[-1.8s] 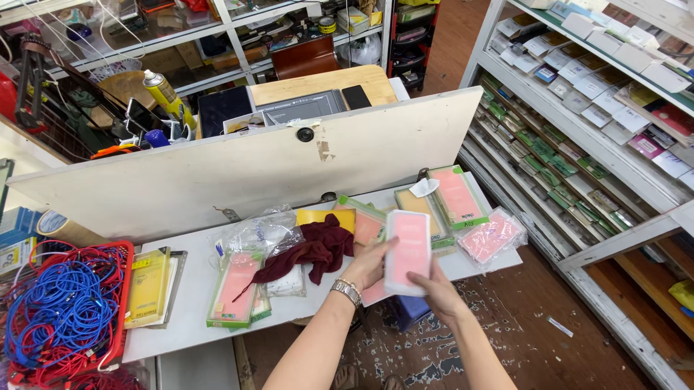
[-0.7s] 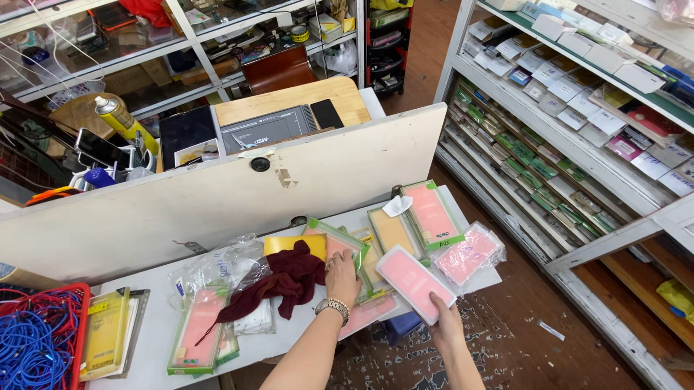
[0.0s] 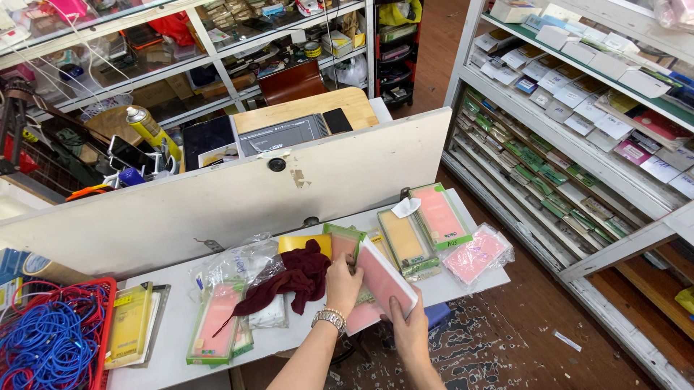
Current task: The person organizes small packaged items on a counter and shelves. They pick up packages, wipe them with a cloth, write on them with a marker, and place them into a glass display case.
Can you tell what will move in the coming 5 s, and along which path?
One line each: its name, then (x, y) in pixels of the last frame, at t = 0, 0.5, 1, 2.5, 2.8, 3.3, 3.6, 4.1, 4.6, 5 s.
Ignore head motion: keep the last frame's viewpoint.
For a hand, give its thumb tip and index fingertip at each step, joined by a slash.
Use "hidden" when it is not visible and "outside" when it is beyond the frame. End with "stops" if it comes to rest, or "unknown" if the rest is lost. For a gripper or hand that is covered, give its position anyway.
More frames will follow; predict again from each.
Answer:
green-edged clear box with pale pink case: (345, 247) (346, 259) (352, 265) (335, 255) (417, 244) outside outside outside outside outside
left hand: (359, 267)/(352, 264) (357, 284)/(352, 273) (361, 288)/(357, 281) (332, 270)/(327, 266) (420, 274)/(412, 245) (660, 305)/outside outside outside outside outside
right hand: (392, 296)/(402, 282) (374, 287)/(383, 282) (370, 279)/(380, 277) (337, 252)/(353, 235) (439, 238)/(456, 229) outside outside outside outside outside

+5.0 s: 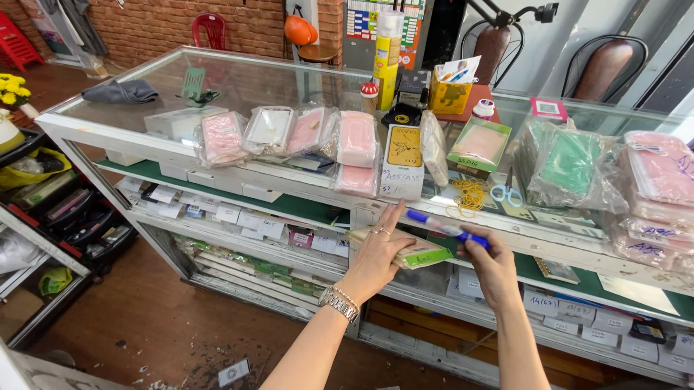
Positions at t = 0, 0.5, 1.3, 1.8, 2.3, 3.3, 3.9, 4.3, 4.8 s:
green-edged clear box with pale pink case: (403, 249) (368, 257) (325, 249) (327, 248) stops
blue marker pen: (449, 230) (428, 220) (394, 265) (395, 267) (399, 263) (400, 262) (401, 262) (409, 256) (407, 254)
blue marker cap: (416, 217) (360, 247) (327, 244) stops
left hand: (396, 261)/(413, 242) (362, 272)/(376, 248) (328, 275)/(341, 241) (332, 274)/(343, 240) stops
right hand: (469, 242)/(464, 229) (413, 221)/(403, 219) (360, 270)/(364, 264) (360, 268)/(365, 262) (363, 266)/(367, 262) (365, 264)/(369, 261) (366, 264)/(371, 261) (372, 257)/(377, 253) (372, 256)/(377, 254)

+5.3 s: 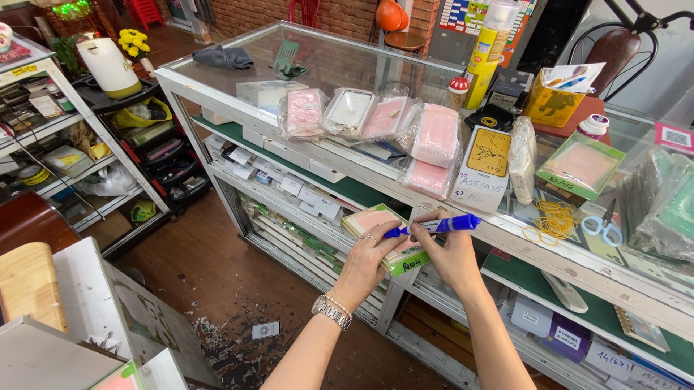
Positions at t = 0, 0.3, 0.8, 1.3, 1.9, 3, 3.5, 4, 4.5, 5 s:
green-edged clear box with pale pink case: (386, 239) (394, 241) (415, 240) (390, 242) (378, 267) (318, 279) (328, 274) (329, 270) (329, 263) (325, 256)
blue marker pen: (440, 225) (433, 224) (531, 207) (513, 215) (523, 227) hidden hidden hidden hidden hidden
blue marker cap: (393, 233) (398, 234) (507, 197) hidden hidden hidden hidden hidden hidden hidden
left hand: (388, 259)/(405, 234) (392, 262)/(411, 238) (405, 259)/(426, 236) (382, 261)/(397, 234) (371, 292)/(389, 267) (304, 282)/(302, 272) (310, 287)/(312, 274) (314, 284)/(314, 270) (310, 271)/(314, 259) (306, 263)/(309, 252)
right hand: (413, 226)/(416, 223) (410, 233)/(409, 225) (506, 204)/(512, 196) (497, 220)/(509, 195) (428, 254)/(419, 256) (330, 286)/(330, 285) (333, 285)/(341, 279) (334, 281)/(343, 275) (330, 274)/(344, 268) (325, 265)/(338, 259)

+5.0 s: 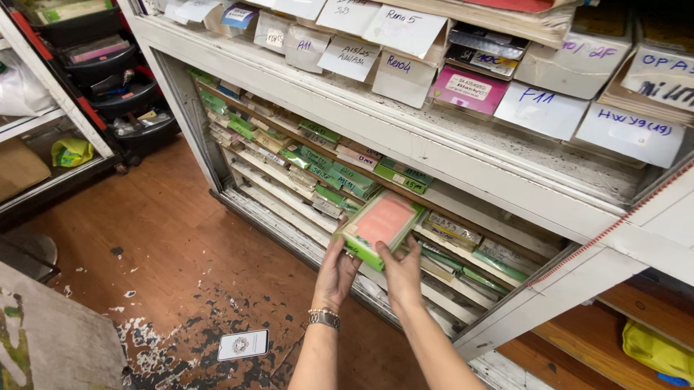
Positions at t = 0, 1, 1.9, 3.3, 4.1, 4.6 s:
green-edged clear box with pale pink case: (381, 226) (391, 214) (389, 223) (387, 223) (395, 221) (402, 217)
left hand: (341, 236)/(347, 217) (379, 210)/(366, 205) (375, 222)/(359, 223) (377, 222)/(355, 220) (391, 213)/(367, 208) (393, 243)/(384, 214)
right hand: (380, 244)/(405, 235) (394, 249)/(409, 220) (396, 258)/(400, 215) (424, 254)/(416, 227) (403, 266)/(408, 232) (412, 257)/(415, 225)

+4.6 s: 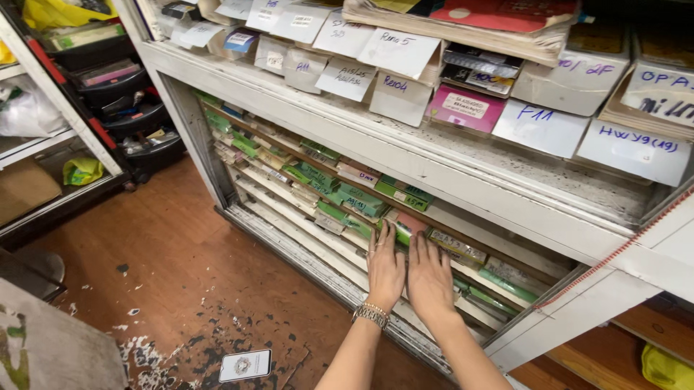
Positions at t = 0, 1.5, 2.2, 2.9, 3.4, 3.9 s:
right hand: (414, 270)/(417, 238) (414, 240)/(413, 209) unknown

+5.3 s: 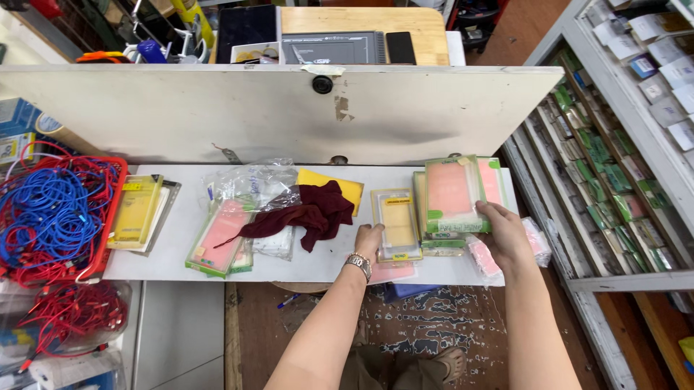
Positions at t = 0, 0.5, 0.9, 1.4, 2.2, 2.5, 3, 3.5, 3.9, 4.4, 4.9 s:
green-edged clear box with pink case and handwritten label: (453, 195) (474, 214) (404, 224) (382, 221) (382, 221) (382, 221) (382, 221) hidden hidden hidden hidden
yellow-edged clear phone case box: (397, 223) (391, 212) (371, 193) (438, 203) (655, 254) (682, 236) (652, 182) (579, 154) (560, 163) (575, 144) hidden
left hand: (381, 225)/(372, 227) (375, 210)/(375, 212) (344, 199)/(352, 200) (408, 200)/(408, 204) (605, 226)/(608, 236) (633, 214)/(636, 221) (613, 165)/(621, 172) (543, 158)/(551, 161) (532, 152)/(536, 153) (544, 138)/(552, 133) (572, 130)/(575, 122)
right hand: (480, 203)/(472, 203) (501, 225)/(493, 224) (425, 231)/(423, 228) (462, 214)/(447, 214) (678, 274)/(656, 268) outside/(679, 251) (663, 199)/(645, 197) (593, 164)/(579, 164) (572, 171)/(563, 172) (583, 155)/(578, 153) (586, 153)/(582, 150)

